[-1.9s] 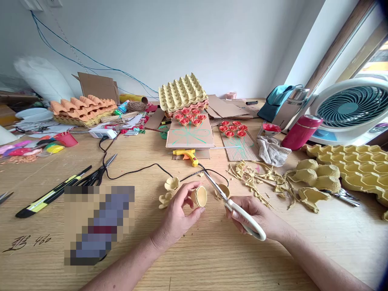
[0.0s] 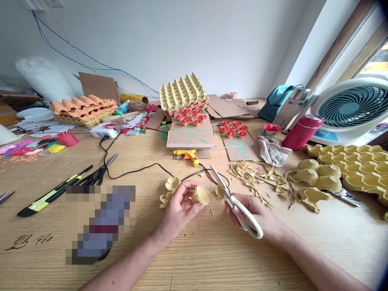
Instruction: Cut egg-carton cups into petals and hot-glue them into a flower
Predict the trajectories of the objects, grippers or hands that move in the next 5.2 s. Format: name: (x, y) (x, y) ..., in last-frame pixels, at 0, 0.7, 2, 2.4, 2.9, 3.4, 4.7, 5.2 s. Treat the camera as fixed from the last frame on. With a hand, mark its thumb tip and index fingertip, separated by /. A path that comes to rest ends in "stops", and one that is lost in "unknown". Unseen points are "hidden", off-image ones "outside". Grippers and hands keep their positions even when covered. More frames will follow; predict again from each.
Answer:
white-handled scissors: (230, 198) (232, 193) (240, 176) (225, 186) (222, 191) (231, 186) (231, 190) (239, 182)
yellow egg-carton cup: (200, 196) (201, 194) (206, 199) (209, 207) (210, 207) (209, 207) (211, 208) (205, 202)
yellow egg-carton cup: (220, 192) (220, 192) (227, 197) (217, 209) (216, 208) (210, 199) (212, 200) (204, 196)
left hand: (205, 203)/(198, 189) (206, 203)/(200, 187) (204, 207)/(207, 192) (210, 218)/(215, 201) (216, 218)/(218, 200) (210, 201)/(213, 190) (212, 208)/(213, 188) (199, 194)/(208, 186)
right hand: (230, 207)/(231, 217) (230, 206)/(229, 210) (230, 189)/(235, 189) (225, 201)/(230, 202) (225, 202)/(227, 203) (219, 203)/(221, 194) (217, 208)/(222, 198) (224, 198)/(223, 189)

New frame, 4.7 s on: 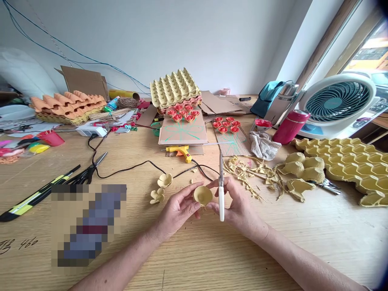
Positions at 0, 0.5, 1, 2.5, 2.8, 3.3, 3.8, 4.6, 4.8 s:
white-handled scissors: (221, 184) (229, 176) (227, 177) (224, 183) (223, 185) (242, 170) (222, 182) stops
yellow egg-carton cup: (202, 203) (196, 197) (197, 198) (203, 206) (201, 207) (195, 195) (198, 194) (200, 197) (200, 199)
yellow egg-carton cup: (202, 195) (195, 191) (196, 191) (203, 197) (202, 198) (218, 187) (204, 202) (207, 203) (207, 204)
left hand: (203, 202)/(204, 184) (190, 189)/(200, 181) (192, 196)/(201, 183) (210, 211)/(209, 194) (208, 208)/(209, 194) (199, 202)/(199, 188) (202, 203)/(202, 186) (202, 206)/(203, 185) (204, 210)/(205, 186)
right hand: (208, 202)/(213, 192) (215, 192)/(214, 184) (212, 196)/(213, 188) (208, 209)/(210, 190) (207, 210)/(208, 191) (220, 191)/(222, 180) (204, 210)/(211, 191) (204, 214)/(208, 192) (206, 210)/(208, 191)

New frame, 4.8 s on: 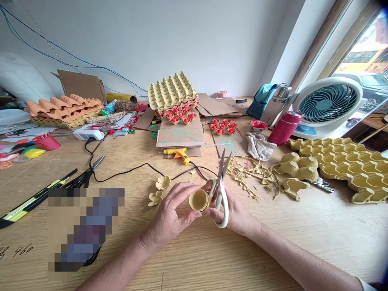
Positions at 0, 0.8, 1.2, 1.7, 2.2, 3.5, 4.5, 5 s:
left hand: (202, 211)/(203, 188) (200, 206)/(200, 186) (199, 206)/(199, 188) (203, 210)/(200, 184) (201, 208)/(199, 189) (195, 198)/(201, 188) (204, 208)/(194, 193) (203, 206)/(198, 191)
right hand: (203, 211)/(206, 192) (203, 212)/(207, 193) (203, 212)/(206, 192) (208, 199)/(207, 192) (206, 206)/(207, 199) (209, 202)/(205, 196) (207, 206)/(206, 195) (206, 204)/(206, 195)

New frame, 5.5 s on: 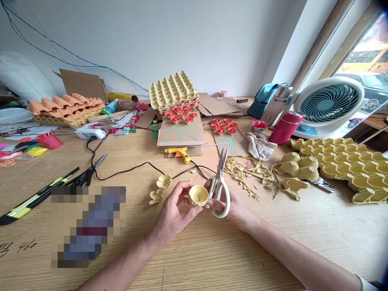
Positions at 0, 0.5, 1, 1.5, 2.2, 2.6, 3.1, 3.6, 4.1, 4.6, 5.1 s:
white-handled scissors: (219, 177) (220, 176) (226, 175) (223, 182) (218, 182) (218, 184) (219, 184) (222, 178) (227, 171) (229, 171) (219, 180)
yellow egg-carton cup: (198, 194) (197, 195) (196, 193) (198, 197) (198, 202) (199, 195) (203, 199) (209, 202) (218, 192) (217, 192) (209, 203)
yellow egg-carton cup: (199, 202) (198, 204) (197, 200) (193, 199) (194, 201) (195, 197) (198, 202) (199, 205) (192, 197) (197, 199) (202, 203)
left hand: (202, 205)/(196, 189) (204, 208)/(199, 187) (200, 199)/(201, 186) (201, 205)/(201, 188) (199, 209)/(203, 192) (201, 199)/(203, 190) (200, 200)/(204, 195) (199, 202)/(207, 196) (187, 188)/(202, 188) (193, 198)/(203, 186) (205, 208)/(211, 193)
right hand: (205, 207)/(207, 190) (206, 202)/(208, 186) (209, 198)/(212, 185) (209, 202)/(210, 193) (206, 203)/(209, 193) (203, 205)/(203, 187) (204, 208)/(208, 191) (207, 196)/(214, 188) (215, 187)/(222, 182) (214, 186)/(221, 181) (207, 196)/(215, 192)

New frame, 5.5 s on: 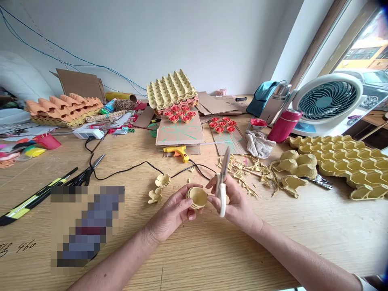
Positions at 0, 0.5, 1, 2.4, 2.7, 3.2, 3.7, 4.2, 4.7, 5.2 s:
white-handled scissors: (222, 184) (215, 193) (211, 200) (219, 183) (217, 196) (210, 200) (216, 191) (214, 190) (210, 194) (210, 195)
yellow egg-carton cup: (198, 196) (197, 196) (196, 198) (189, 195) (187, 193) (187, 193) (188, 187) (178, 185) stops
yellow egg-carton cup: (196, 204) (194, 203) (194, 203) (188, 202) (186, 200) (185, 199) (187, 194) (181, 191) (185, 191) (180, 192)
left hand: (195, 199)/(202, 189) (194, 196)/(204, 187) (194, 198)/(203, 188) (181, 192)/(196, 187) (181, 192)/(195, 188) (181, 190)/(196, 186) (183, 195)/(188, 175) (176, 187)/(187, 177) (178, 189)/(189, 178) (188, 193)/(185, 175)
right hand: (206, 199)/(210, 191) (203, 207)/(207, 202) (206, 207)/(206, 205) (209, 198)/(212, 195) (210, 211)/(219, 203) (210, 213)/(216, 203) (210, 200)/(221, 204) (210, 200)/(221, 204) (207, 204)/(219, 207) (208, 203)/(219, 206)

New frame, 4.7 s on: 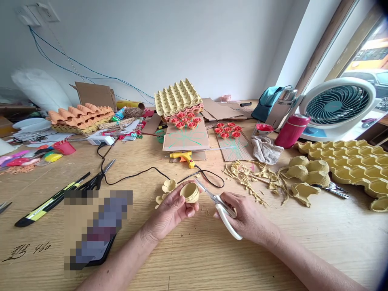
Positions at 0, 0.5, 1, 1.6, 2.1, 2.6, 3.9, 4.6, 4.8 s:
white-handled scissors: (218, 200) (217, 202) (219, 200) (216, 207) stops
yellow egg-carton cup: (190, 192) (187, 192) (194, 195) (195, 198) stops
yellow egg-carton cup: (192, 197) (188, 198) (193, 201) stops
left hand: (186, 195)/(196, 184) (196, 200)/(192, 181) (197, 200)/(202, 191) (203, 208)/(201, 194) (201, 210)/(205, 196) (200, 214)/(206, 196) (206, 211)/(201, 192) stops
right hand: (214, 211)/(226, 215) (215, 211)/(227, 214) (220, 208)/(232, 211) (218, 217)/(223, 212) (218, 221)/(226, 216) (218, 226)/(229, 221) (218, 219)/(223, 210) stops

